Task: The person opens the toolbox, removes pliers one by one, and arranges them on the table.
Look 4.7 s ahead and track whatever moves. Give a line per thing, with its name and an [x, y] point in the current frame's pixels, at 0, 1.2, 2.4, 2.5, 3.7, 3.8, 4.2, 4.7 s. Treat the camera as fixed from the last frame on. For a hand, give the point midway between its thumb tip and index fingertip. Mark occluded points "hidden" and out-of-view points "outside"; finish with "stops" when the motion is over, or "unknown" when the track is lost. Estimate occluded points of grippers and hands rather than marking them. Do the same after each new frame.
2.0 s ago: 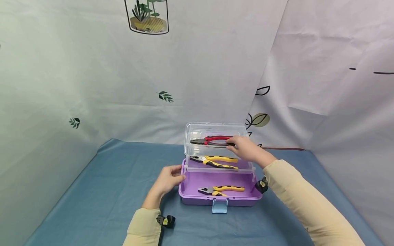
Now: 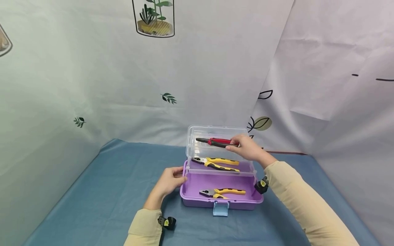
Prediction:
red and black pliers: [216, 142] [219, 142] [230, 141] [231, 141] [244, 146] [245, 146] [250, 150] [257, 156]
right hand: [229, 151] [225, 148] [235, 146] [237, 146] [250, 152] [251, 153] [256, 158] [261, 164]

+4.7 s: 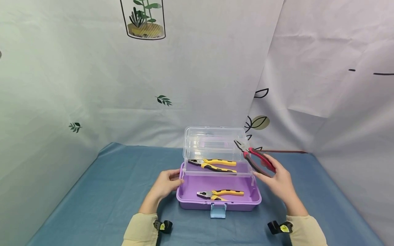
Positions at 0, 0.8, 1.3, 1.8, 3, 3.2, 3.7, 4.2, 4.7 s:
red and black pliers: [253, 156] [262, 156] [268, 154] [275, 155] [278, 160] [279, 160] [280, 164] [278, 169] [277, 172]
right hand: [257, 165] [267, 165] [273, 164] [280, 164] [284, 169] [284, 170] [286, 174] [285, 178] [284, 181]

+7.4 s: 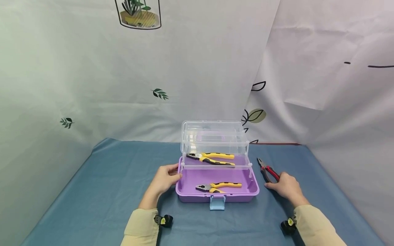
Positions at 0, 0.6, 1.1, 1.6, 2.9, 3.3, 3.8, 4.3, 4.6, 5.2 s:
right hand: [272, 186] [271, 187] [271, 187] [271, 186] [262, 161] [257, 159] [251, 158] [243, 157] [238, 157] [232, 157]

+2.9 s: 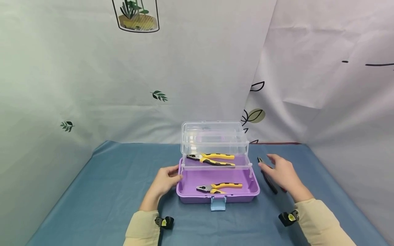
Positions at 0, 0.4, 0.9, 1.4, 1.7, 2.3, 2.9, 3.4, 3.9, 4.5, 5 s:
right hand: [262, 161] [257, 159] [251, 158] [243, 157] [238, 157] [232, 157] [225, 158] [223, 160] [222, 160] [223, 160] [224, 163]

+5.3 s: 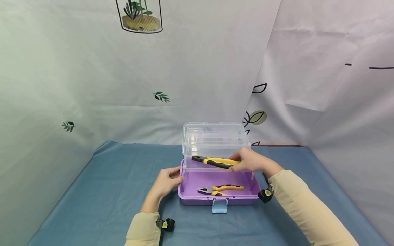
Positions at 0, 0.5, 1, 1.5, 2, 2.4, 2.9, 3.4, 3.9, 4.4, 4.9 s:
large yellow and black pliers: [215, 161] [215, 161] [215, 160] [215, 160] [217, 160] [219, 160] [223, 159] [225, 157] [229, 157] [233, 157] [236, 156]
right hand: [227, 168] [226, 168] [224, 167] [224, 166] [225, 165] [228, 165] [232, 166] [236, 164] [239, 164] [243, 165] [246, 164]

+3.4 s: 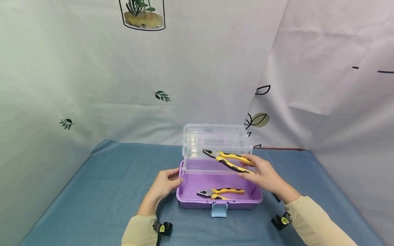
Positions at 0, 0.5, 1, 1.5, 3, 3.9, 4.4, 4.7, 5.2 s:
large yellow and black pliers: [227, 159] [230, 159] [234, 159] [238, 158] [250, 158] [262, 159] [268, 160] [272, 160] [278, 162]
right hand: [237, 167] [241, 167] [245, 168] [248, 167] [260, 169] [272, 170] [278, 172] [282, 173] [287, 174]

